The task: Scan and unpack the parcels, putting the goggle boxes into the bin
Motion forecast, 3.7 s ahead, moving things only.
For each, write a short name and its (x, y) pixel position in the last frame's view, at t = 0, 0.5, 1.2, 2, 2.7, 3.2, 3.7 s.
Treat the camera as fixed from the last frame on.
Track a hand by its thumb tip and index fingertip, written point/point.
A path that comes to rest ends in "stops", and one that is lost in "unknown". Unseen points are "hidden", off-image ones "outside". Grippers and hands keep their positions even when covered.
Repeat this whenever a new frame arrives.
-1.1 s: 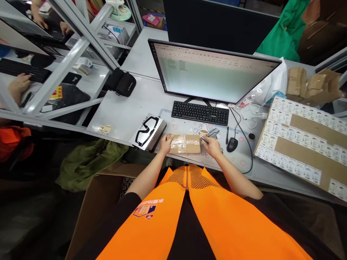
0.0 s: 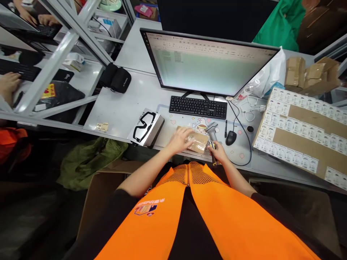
small taped cardboard parcel: (194, 141) (193, 142) (179, 138) (193, 140) (193, 138) (190, 138) (189, 136)
yellow and black utility knife: (213, 147) (209, 147) hidden hidden hidden hidden (207, 151)
left hand: (193, 144)/(194, 135) (190, 132)/(187, 132) (180, 144)/(173, 130) (186, 139)/(193, 130) (187, 136)/(190, 133) (189, 123)/(185, 123) (179, 144)/(185, 148)
right hand: (207, 146)/(209, 144) (205, 146)/(204, 144) (181, 138)/(178, 134) unknown

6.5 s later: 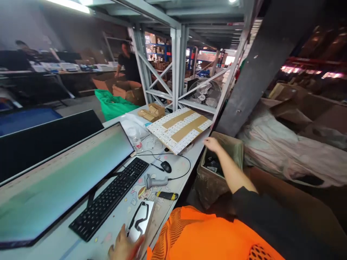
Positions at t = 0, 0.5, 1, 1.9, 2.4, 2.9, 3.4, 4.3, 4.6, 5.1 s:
white and silver goggle box: (140, 224) (138, 224) (132, 232) (132, 225) outside hidden hidden hidden hidden hidden
white and silver goggle box: outside outside outside outside outside outside outside (118, 220) (106, 237) (127, 218)
left hand: (138, 231)/(121, 226) (145, 243)/(125, 236) (132, 236)/(137, 231) (133, 231)/(141, 227) unknown
right hand: (205, 137)/(207, 136) (157, 182)/(154, 175) (157, 188)/(156, 183) (160, 194)/(159, 190) (161, 186)/(159, 177) (141, 184)/(137, 179) (153, 182)/(152, 175) (159, 183)/(158, 175) (145, 178)/(144, 178) (150, 177)/(149, 177)

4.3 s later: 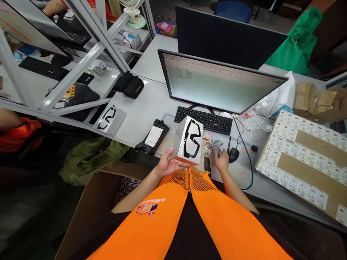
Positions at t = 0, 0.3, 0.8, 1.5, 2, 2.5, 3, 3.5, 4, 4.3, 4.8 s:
white and silver goggle box: (188, 142) (178, 140) (190, 147) (181, 145) (181, 144) (135, 126) (118, 122) stops
black plastic mailer with white label: (153, 137) (153, 137) (153, 137) (153, 137) (153, 137) (153, 137) (153, 137) (155, 135) (181, 143) (195, 140) (188, 148)
gray handheld barcode scanner: (217, 147) (216, 152) (215, 145) (216, 148) (209, 157) (213, 148) (215, 146) (216, 154) (215, 147) (215, 146) (196, 151)
left hand: (173, 148)/(187, 156) (169, 151)/(180, 152) (183, 154)/(173, 136) (184, 144)/(190, 146) (185, 140)/(191, 142) (137, 143)/(123, 129) (119, 131)/(107, 125) (160, 145)/(149, 134) (179, 153)/(172, 139) (190, 150)/(188, 134) (184, 158)/(182, 141)
right hand: (216, 152)/(222, 148) (216, 137)/(215, 135) (218, 141)/(217, 140) (212, 153)/(217, 149) (211, 165)/(209, 162) (211, 155)/(213, 156) (213, 153)/(217, 148) (209, 135)/(212, 129) (215, 156)/(220, 149) (214, 154)/(219, 148) (204, 159)/(205, 156)

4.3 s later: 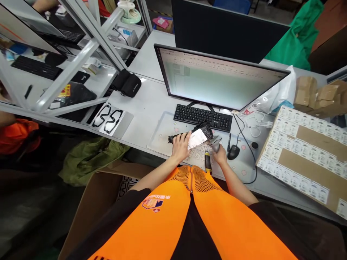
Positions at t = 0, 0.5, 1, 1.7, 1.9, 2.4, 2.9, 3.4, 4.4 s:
black plastic mailer with white label: (195, 137) (188, 145) (188, 146) (188, 145) (189, 145) (189, 145) (177, 145) (179, 141) (178, 142)
yellow and black utility knife: (208, 162) (208, 162) (208, 162) (208, 162) (208, 162) (208, 162) (206, 154) (205, 153) (183, 149)
gray handheld barcode scanner: (215, 144) (196, 149) (196, 146) (217, 142) stops
left hand: (190, 148)/(188, 132) (184, 156)/(182, 139) (181, 156)/(180, 142) (184, 155)/(182, 141) (185, 154)/(182, 141) (185, 154)/(183, 141) (174, 147)/(174, 143) (178, 150)/(175, 140) (174, 147)/(175, 144)
right hand: (215, 151)/(219, 145) (204, 157)/(205, 154) (205, 153)/(205, 149) (216, 146)/(221, 143) (222, 133)/(225, 131) (213, 129)/(215, 127) (204, 153)/(206, 147) (202, 153)/(203, 148) (183, 152)/(183, 147)

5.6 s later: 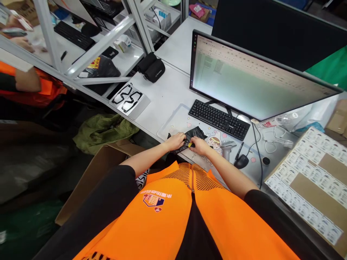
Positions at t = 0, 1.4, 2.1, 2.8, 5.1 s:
white and silver goggle box: hidden hidden hidden (192, 142) (209, 142)
black plastic mailer with white label: (190, 138) (190, 136) (191, 136) (190, 146) hidden
yellow and black utility knife: (191, 145) (191, 144) (211, 147) hidden (211, 158)
left hand: (184, 141)/(185, 140) (184, 142)/(185, 144) (193, 138)/(190, 129) (186, 139)/(185, 140) (203, 135)/(202, 132)
right hand: (191, 148)/(190, 144) (191, 148)/(190, 144) (209, 148)/(211, 146) (199, 140)/(198, 146) (270, 235)/(263, 231)

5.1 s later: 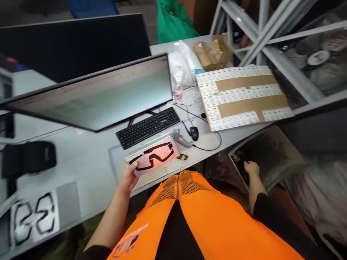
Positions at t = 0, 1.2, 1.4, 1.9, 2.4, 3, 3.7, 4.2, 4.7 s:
white and silver goggle box: (153, 155) (133, 168) (126, 169) outside outside outside outside outside hidden
gray handheld barcode scanner: (180, 138) (165, 154) (172, 141) (180, 141) (178, 141) stops
left hand: (138, 160)/(140, 155) (117, 175)/(125, 171) (108, 182)/(115, 177) outside outside (37, 213)/outside (38, 215)/outside (25, 221)/outside unknown
right hand: (242, 153)/(239, 155) (168, 164)/(173, 162) (173, 149)/(179, 148) (181, 147)/(185, 139) (181, 148)/(184, 139) (164, 134)/(165, 126) outside unknown

